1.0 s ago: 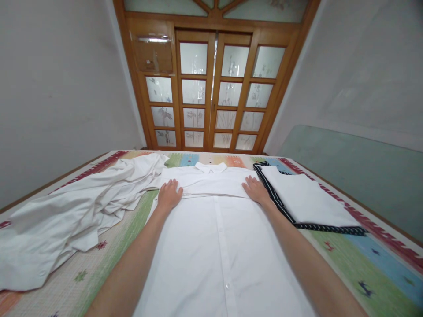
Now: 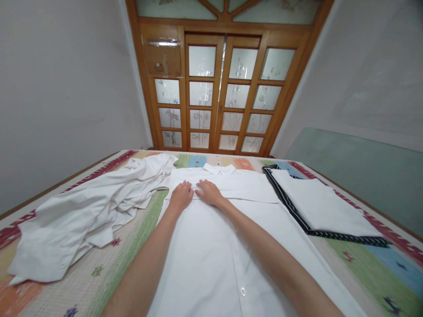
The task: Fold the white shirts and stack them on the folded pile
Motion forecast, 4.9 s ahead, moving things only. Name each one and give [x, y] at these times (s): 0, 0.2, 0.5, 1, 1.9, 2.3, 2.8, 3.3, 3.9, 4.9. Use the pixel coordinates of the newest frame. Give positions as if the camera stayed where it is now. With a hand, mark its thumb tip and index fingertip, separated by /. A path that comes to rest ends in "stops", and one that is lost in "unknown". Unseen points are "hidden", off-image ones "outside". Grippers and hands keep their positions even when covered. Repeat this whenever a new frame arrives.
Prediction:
right hand: [197, 191]/[197, 185] [195, 191]/[192, 189] [198, 189]/[197, 189] [205, 187]/[203, 184] [209, 185]/[207, 186] [217, 191]/[215, 185] [249, 190]/[248, 184] [255, 190]/[259, 183] [247, 183]/[250, 178] [257, 184]/[261, 185]

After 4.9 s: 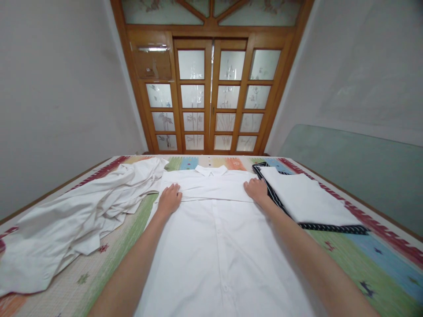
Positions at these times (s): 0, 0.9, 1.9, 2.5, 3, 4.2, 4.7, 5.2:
white collared button-up shirt: [217, 228] [217, 228] [217, 228] [217, 228] [217, 228] [217, 228] [218, 248] [217, 258]
left hand: [178, 193]/[180, 187] [178, 193]/[180, 187] [178, 192]/[178, 187] [179, 192]/[179, 187] [180, 194]/[178, 188] [143, 232]/[139, 225] [139, 248]/[141, 223] [113, 272]/[124, 245]
right hand: [246, 182]/[250, 183] [243, 182]/[247, 178] [241, 188]/[246, 182] [242, 186]/[248, 180] [241, 204]/[251, 194] [292, 237]/[288, 226] [298, 252]/[287, 233] [324, 273]/[308, 256]

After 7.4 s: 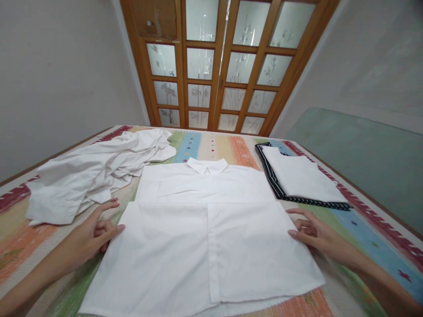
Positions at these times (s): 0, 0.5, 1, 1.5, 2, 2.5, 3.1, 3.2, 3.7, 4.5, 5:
white collared button-up shirt: [208, 227] [208, 226] [207, 200] [207, 201] [207, 200] [206, 200] [206, 203] stops
left hand: [125, 229]/[121, 208] [108, 223]/[110, 210] [137, 191]/[137, 184] [129, 220]/[128, 216] [130, 219]/[127, 217] [128, 225]/[120, 226] [123, 231]/[111, 238] [124, 232]/[111, 239] [130, 230]/[123, 233] [128, 219]/[137, 207] [133, 185]/[135, 183]

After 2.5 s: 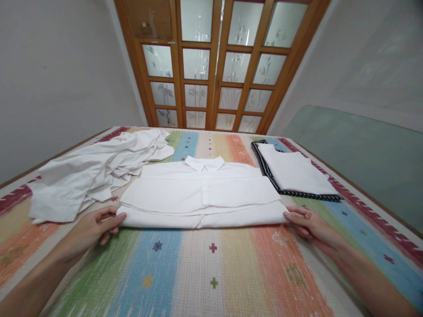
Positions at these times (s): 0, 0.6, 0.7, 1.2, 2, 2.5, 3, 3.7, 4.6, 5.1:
left hand: [129, 220]/[121, 222] [125, 227]/[113, 234] [126, 227]/[113, 235] [131, 225]/[125, 229] [129, 215]/[137, 203] [133, 182]/[135, 180] [147, 171]/[144, 160] [178, 203]/[183, 188] [139, 188]/[136, 185] [143, 192]/[138, 185]
right hand: [284, 214]/[282, 213] [281, 226]/[294, 227] [281, 226]/[292, 227] [279, 224]/[273, 222] [270, 225]/[261, 205] [271, 191]/[265, 188] [254, 171]/[253, 162] [235, 206]/[230, 190] [266, 195]/[266, 192] [275, 200]/[288, 211]

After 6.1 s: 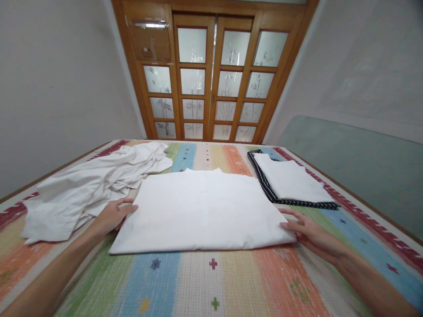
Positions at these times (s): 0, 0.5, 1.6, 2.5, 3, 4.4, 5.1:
white collared button-up shirt: [204, 211] [205, 212] [203, 212] [203, 212] [203, 212] [208, 212] [209, 224]
left hand: [141, 208]/[136, 204] [141, 210]/[135, 206] [202, 236]/[207, 210] [184, 208]/[177, 188] [180, 204]/[177, 189] [179, 193]/[175, 182] [184, 188]/[183, 178]
right hand: [280, 222]/[275, 211] [276, 229]/[279, 222] [230, 241]/[225, 215] [208, 214]/[206, 198] [194, 174]/[199, 170] [199, 175]/[205, 170] [210, 181]/[215, 175]

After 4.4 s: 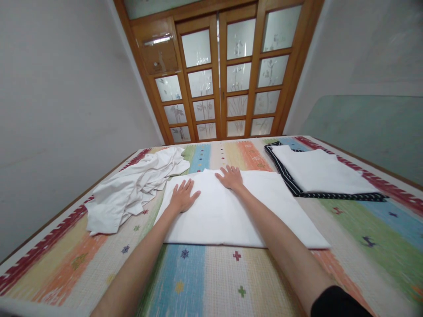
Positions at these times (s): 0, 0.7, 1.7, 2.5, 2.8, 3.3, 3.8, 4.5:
white collared button-up shirt: [228, 208] [230, 219] [229, 227] [229, 231] [233, 233] [240, 230] [243, 225] [276, 234]
left hand: [199, 191]/[194, 182] [203, 186]/[201, 178] [219, 171]/[221, 169] [186, 209]/[177, 196] [194, 211]/[192, 202] [192, 201]/[189, 188] [191, 197]/[190, 187] [173, 198]/[172, 186]
right hand: [216, 174]/[222, 168] [227, 178]/[231, 172] [249, 198]/[251, 182] [251, 201]/[242, 188] [255, 198]/[248, 185] [269, 179]/[266, 169] [286, 168]/[287, 163] [386, 168]/[401, 160]

